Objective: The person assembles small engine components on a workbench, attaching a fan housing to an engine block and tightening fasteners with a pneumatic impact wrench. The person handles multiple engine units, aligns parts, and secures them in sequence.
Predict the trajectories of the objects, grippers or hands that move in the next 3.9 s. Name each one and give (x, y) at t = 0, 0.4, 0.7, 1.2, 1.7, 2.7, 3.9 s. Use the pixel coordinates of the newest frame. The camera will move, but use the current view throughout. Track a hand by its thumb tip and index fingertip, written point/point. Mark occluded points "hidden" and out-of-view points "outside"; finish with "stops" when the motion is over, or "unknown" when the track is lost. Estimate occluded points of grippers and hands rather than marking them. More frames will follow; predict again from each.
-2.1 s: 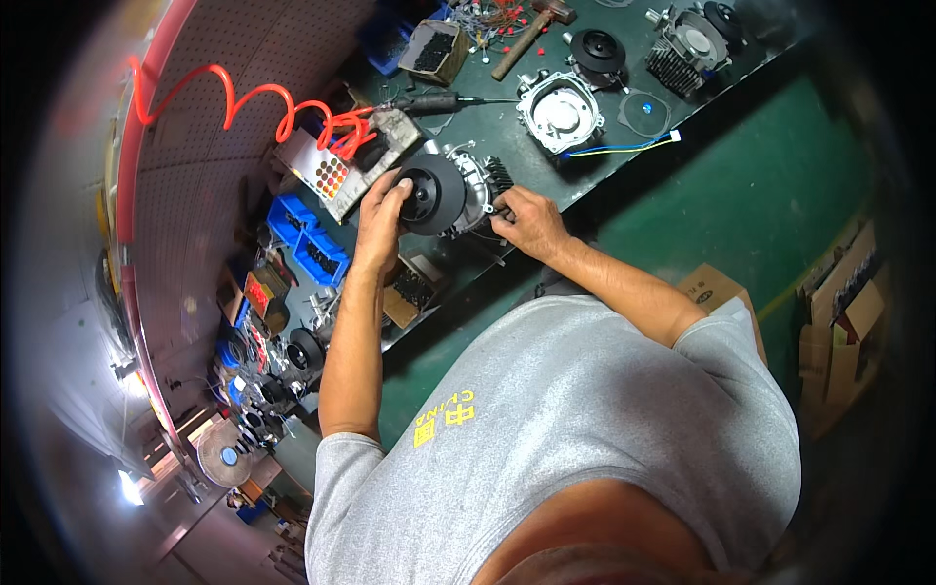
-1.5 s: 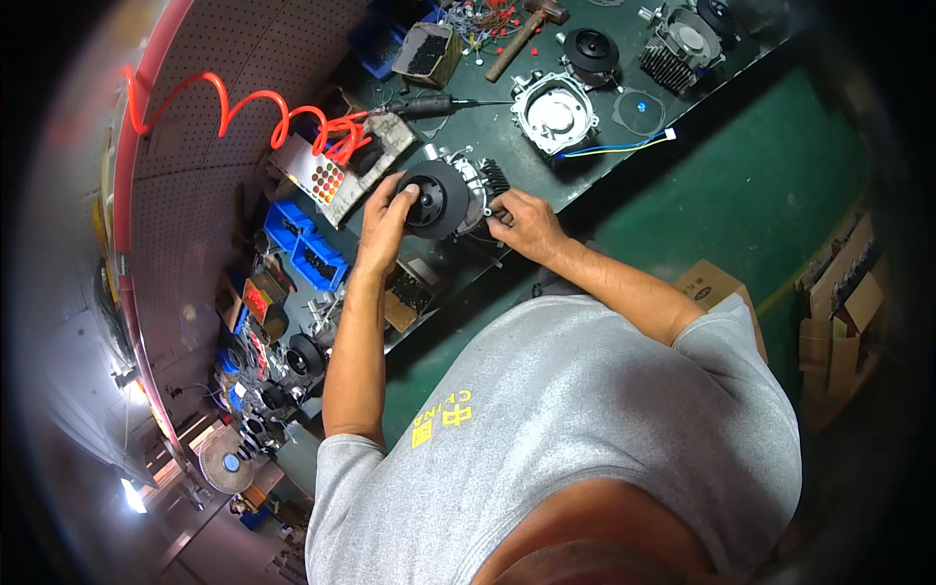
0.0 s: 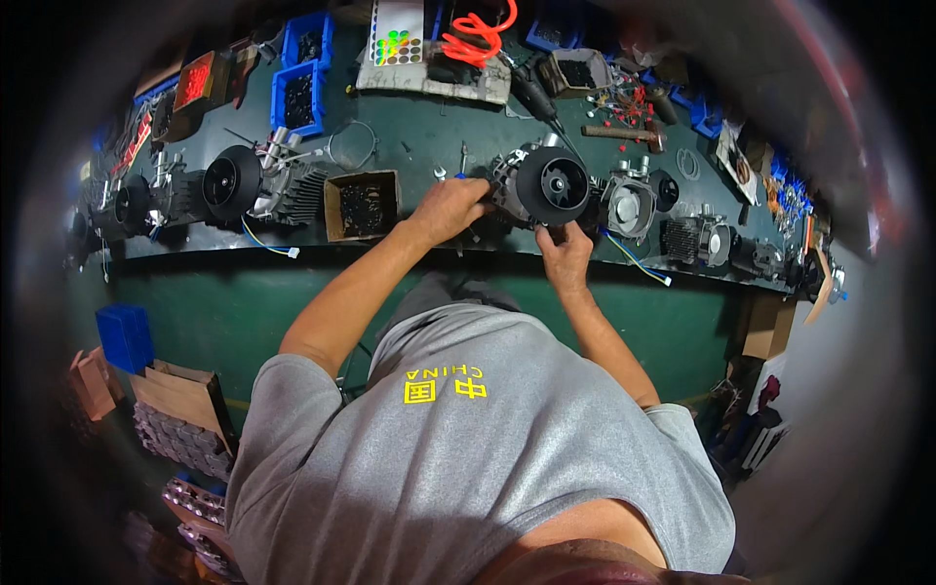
engine unit with black fan housing: (538, 184) (545, 190) (549, 193) (541, 194) (509, 200) (498, 183) (524, 177)
left hand: (488, 208)/(480, 196) (488, 193)/(489, 176) (505, 186)/(506, 168) (503, 163)/(512, 150) (501, 160)/(509, 152) (488, 161)/(503, 149) (481, 204)/(479, 191)
right hand: (542, 227)/(550, 227) (560, 221)/(564, 217) (557, 210)/(560, 205) (566, 185)/(566, 176) (565, 191)/(560, 180) (528, 230)/(536, 226) (532, 218)/(560, 205)

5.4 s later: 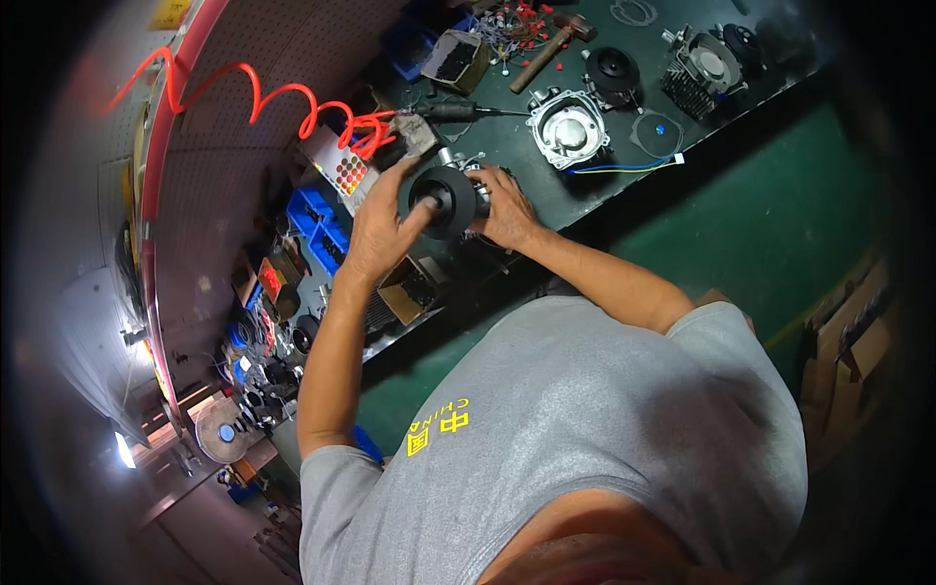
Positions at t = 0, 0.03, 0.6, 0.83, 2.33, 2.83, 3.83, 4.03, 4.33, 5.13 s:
small black screw: hidden hidden hidden hidden (431, 224) (431, 224) (412, 211) (465, 250) (492, 271) (448, 236)
left hand: (425, 209)/(416, 164) (416, 203)/(406, 167) (458, 251)/(453, 240) (463, 248)/(452, 243) (418, 241)/(413, 239) (417, 235)/(414, 229) (418, 216)/(416, 210) (458, 258)/(456, 249) (484, 279)/(487, 267) (452, 235)/(447, 230)
right hand: (466, 223)/(470, 174) (466, 223)/(469, 172) (497, 209)/(495, 179) (504, 205)/(499, 175) (547, 248)/(545, 242) (543, 253)/(544, 247) (517, 262)/(515, 258) (491, 264)/(489, 261) (494, 268)/(492, 268) (525, 211)/(521, 208)

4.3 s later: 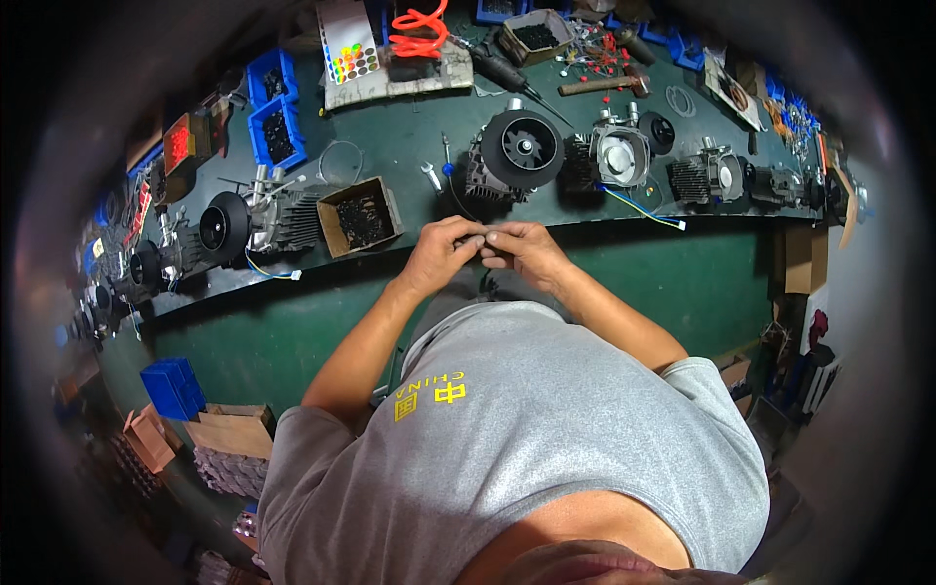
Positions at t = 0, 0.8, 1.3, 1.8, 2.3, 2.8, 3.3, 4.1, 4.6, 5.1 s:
small black screw: (480, 235) (449, 178) (456, 178) hidden hidden hidden hidden hidden hidden hidden
left hand: (478, 239)/(486, 229) (459, 180)/(456, 172) (468, 194)/(462, 172) (469, 190)/(462, 176) (468, 191)/(462, 176) (395, 176)/(405, 173) (373, 141)/(375, 132) (439, 147)/(426, 146) (426, 151)/(408, 148) (396, 149)/(390, 150)
right hand: (490, 233)/(481, 232) (548, 196)/(540, 191) (543, 185)/(534, 186) (528, 199)/(537, 189) (527, 200)/(536, 194) (544, 216)/(548, 210) (544, 231)/(547, 232) (552, 252)/(552, 250) (551, 257)/(550, 254) (642, 242)/(640, 242)

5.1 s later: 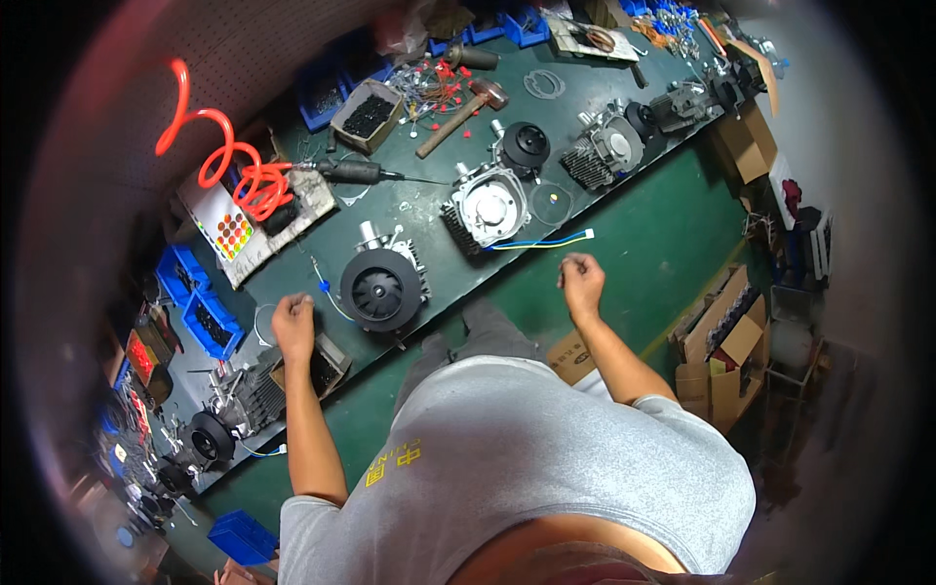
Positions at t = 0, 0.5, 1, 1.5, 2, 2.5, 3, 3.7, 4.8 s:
small black screw: hidden hidden hidden hidden (488, 139) (416, 146) (319, 284) (344, 283) hidden
left hand: (306, 298)/(303, 299) (287, 226)/(285, 229) (443, 150)/(438, 144) (478, 154)/(479, 146) (491, 148)/(487, 140) (412, 161)/(408, 160) (315, 290)/(312, 284) (336, 290)/(337, 281) (351, 267)/(351, 248)
right hand: (566, 260)/(565, 259) (540, 210)/(541, 207) (498, 190)/(507, 185) (494, 192)/(501, 189) (500, 190)/(503, 187) (500, 189)/(503, 189) (539, 235)/(540, 229) (466, 265)/(466, 251) (428, 231)/(429, 217)

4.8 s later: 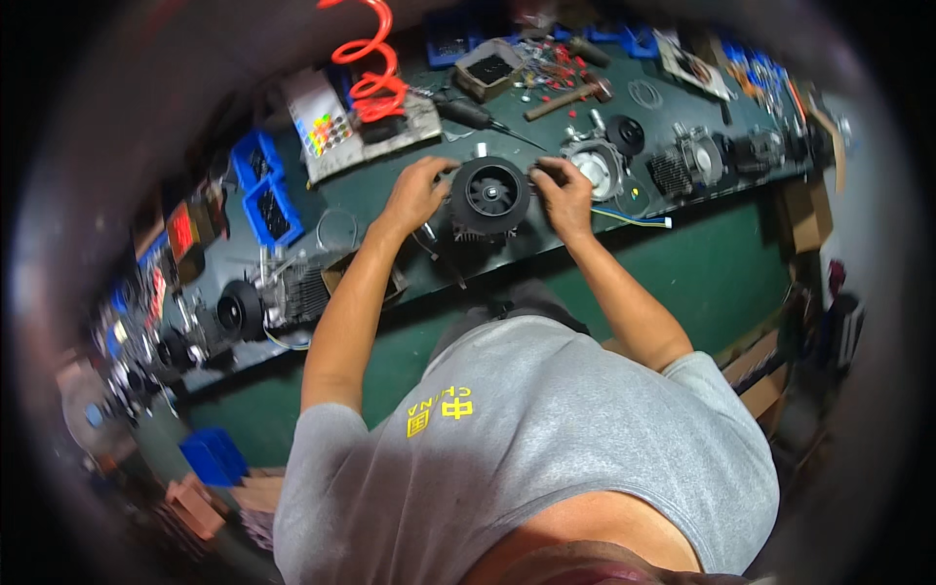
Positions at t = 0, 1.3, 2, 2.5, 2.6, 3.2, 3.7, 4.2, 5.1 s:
engine unit with black fan housing: (488, 197) (477, 200) (479, 203) (483, 198) (483, 196) (474, 202) (471, 213) (477, 216) (475, 198)
pneumatic driver with orange coiled hose: (462, 111) (462, 111) (462, 111) (462, 111) (462, 111) (462, 111) (465, 117) (459, 112) (381, 108)
left hand: (452, 183)/(458, 167) (447, 197)/(451, 179) (437, 233)/(438, 220) (454, 237)/(447, 226) (453, 238)/(447, 228) (429, 226)/(428, 218) (461, 120)/(456, 132) (460, 102)/(458, 112) (378, 78)/(350, 61)
right hand: (535, 173)/(537, 163) (512, 182)/(507, 166) (515, 236)/(522, 218) (512, 234)/(520, 226) (512, 235)/(522, 225) (496, 210)/(505, 177) (497, 227)/(504, 187) (502, 229)/(507, 189) (498, 214)/(502, 170)

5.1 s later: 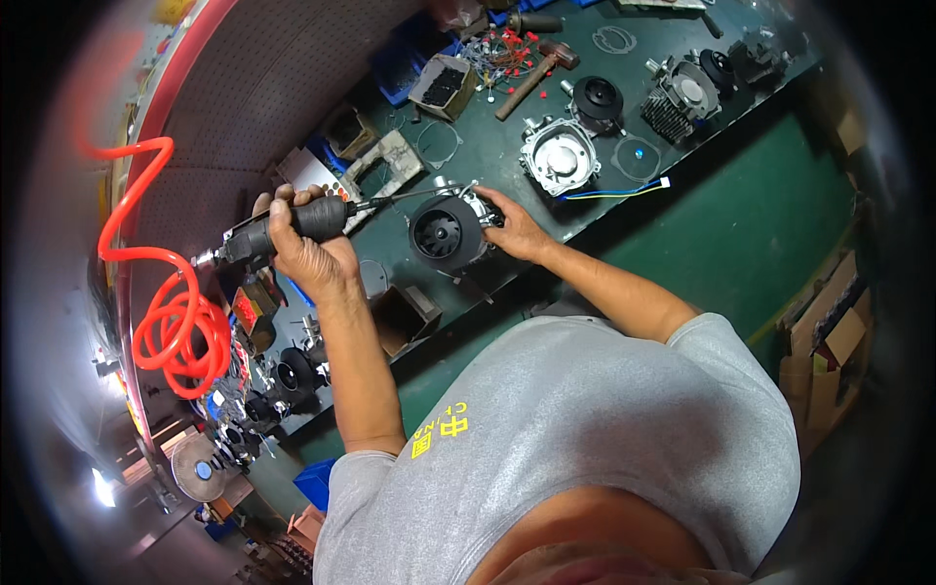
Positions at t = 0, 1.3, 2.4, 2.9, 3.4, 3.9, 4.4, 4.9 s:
pneumatic driver with orange coiled hose: (295, 227) (371, 175) (290, 290) (322, 327) (354, 287) stops
left hand: (282, 205)/(266, 194) (403, 155)/(370, 133) (316, 247)/(294, 238) (346, 285)/(321, 278) (399, 261)/(386, 256) stops

